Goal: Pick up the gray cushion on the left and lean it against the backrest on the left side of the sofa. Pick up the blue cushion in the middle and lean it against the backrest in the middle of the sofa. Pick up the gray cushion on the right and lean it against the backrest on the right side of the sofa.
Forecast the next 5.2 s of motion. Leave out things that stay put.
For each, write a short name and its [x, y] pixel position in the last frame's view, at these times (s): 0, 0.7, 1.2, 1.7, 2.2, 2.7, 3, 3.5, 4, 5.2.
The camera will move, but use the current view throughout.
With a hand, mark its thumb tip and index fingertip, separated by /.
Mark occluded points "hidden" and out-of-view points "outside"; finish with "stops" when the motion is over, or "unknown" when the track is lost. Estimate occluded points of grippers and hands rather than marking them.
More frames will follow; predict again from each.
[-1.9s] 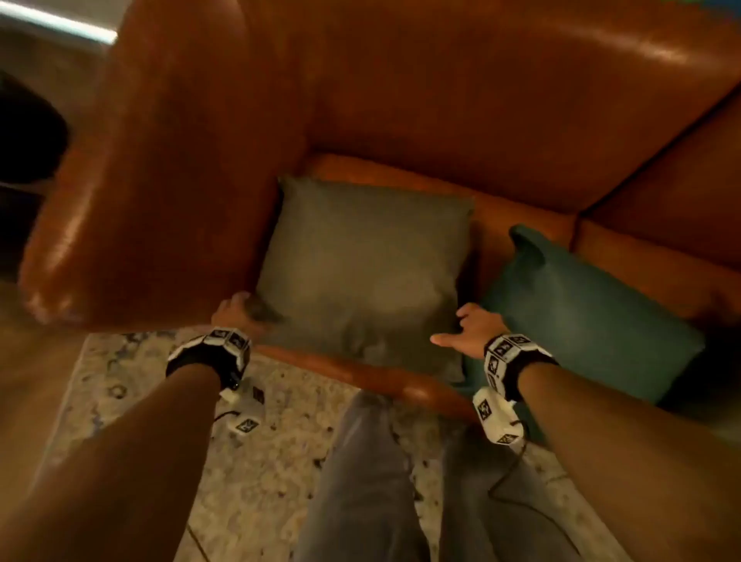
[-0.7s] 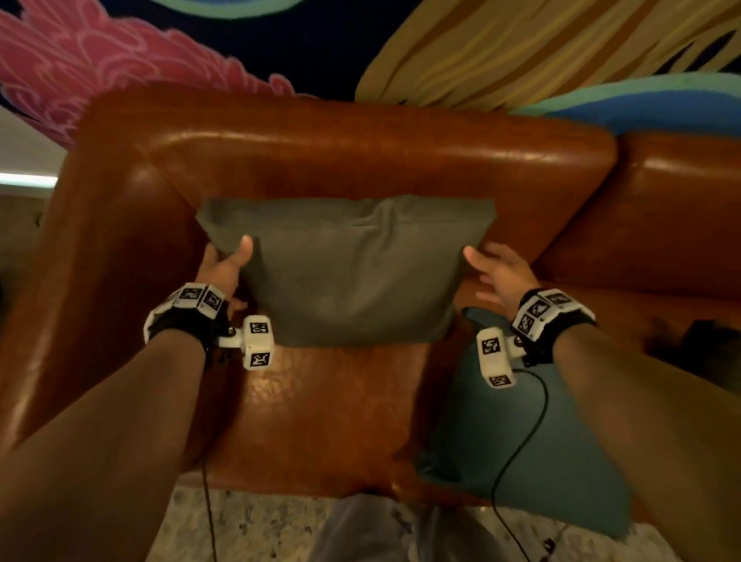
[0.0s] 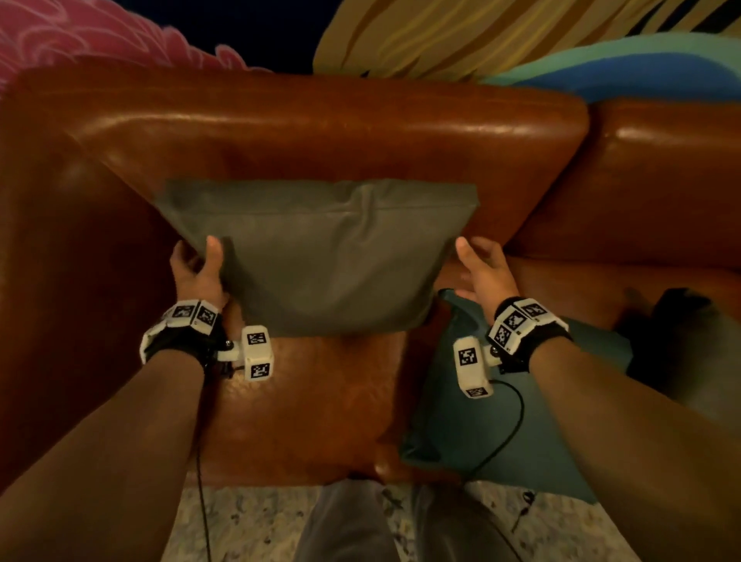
teal blue cushion: [515, 400] [561, 394] [560, 320] [528, 313] [602, 341] [603, 303] [579, 256] [574, 260] [539, 261] [539, 261]
gray cushion: [692, 353] [692, 353] [692, 353] [692, 353] [692, 353] [692, 353] [692, 353] [692, 353] [692, 353] [703, 330]
left hand: [213, 233]/[186, 239] [509, 371]/[450, 359] [498, 325]/[439, 310] [459, 409]/[441, 387] [513, 386]/[500, 369] [519, 276]/[476, 275] [493, 239]/[467, 247] [532, 218]/[497, 225] [522, 366]/[541, 375] [684, 347]/[623, 329]
right hand: [455, 243]/[464, 242] [603, 392]/[606, 393] [602, 325]/[604, 309] [594, 398]/[588, 370] [692, 382]/[700, 340] outside/[712, 304] [706, 251]/[705, 237] [701, 255]/[698, 250] [699, 413]/[696, 406] outside

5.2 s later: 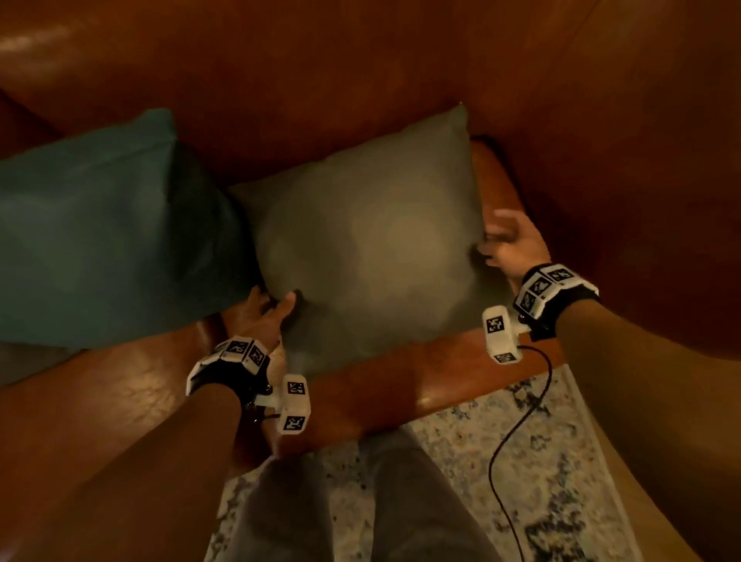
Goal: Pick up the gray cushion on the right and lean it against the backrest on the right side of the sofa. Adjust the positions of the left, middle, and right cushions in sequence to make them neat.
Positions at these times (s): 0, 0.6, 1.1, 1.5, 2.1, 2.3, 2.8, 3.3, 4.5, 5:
gray cushion: [25, 363] [25, 363] [25, 363] [25, 363] [25, 363] [25, 363] outside outside outside outside
gray cushion: [376, 243] [418, 230] [366, 131] [359, 139] [365, 137] stops
left hand: [301, 287]/[265, 281] [302, 320]/[286, 288] [230, 164]/[199, 131] [218, 130]/[194, 117] [121, 340]/[120, 340] [9, 400]/outside outside outside outside outside
right hand: [476, 249]/[490, 216] [562, 244]/[582, 199] [499, 51]/[512, 55] [481, 47]/[496, 45] [295, 325]/[276, 331] [160, 374]/[128, 386] outside outside [11, 378]/[8, 377] [133, 233]/[208, 204]

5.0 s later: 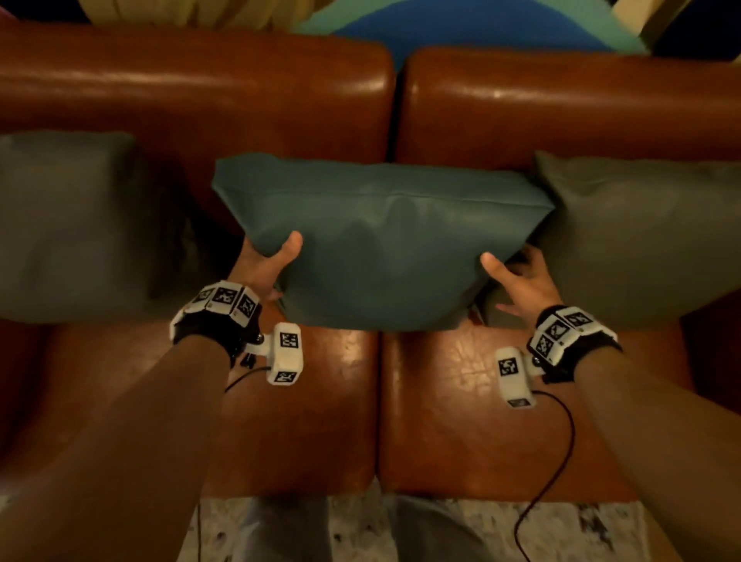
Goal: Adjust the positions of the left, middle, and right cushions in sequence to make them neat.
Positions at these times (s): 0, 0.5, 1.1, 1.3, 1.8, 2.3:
gray cushion: [643, 238] [643, 238] [643, 238] [643, 238] [643, 238] [676, 237]
left hand: [298, 234]/[276, 218] [304, 204]/[279, 209] [257, 278]/[258, 273] [301, 336]/[306, 343] [516, 308]/[487, 295] [623, 249]/[580, 231]
right hand: [475, 254]/[504, 247] [461, 211]/[493, 205] [479, 263]/[491, 272] [474, 350]/[480, 343] [659, 303]/[691, 302] outside

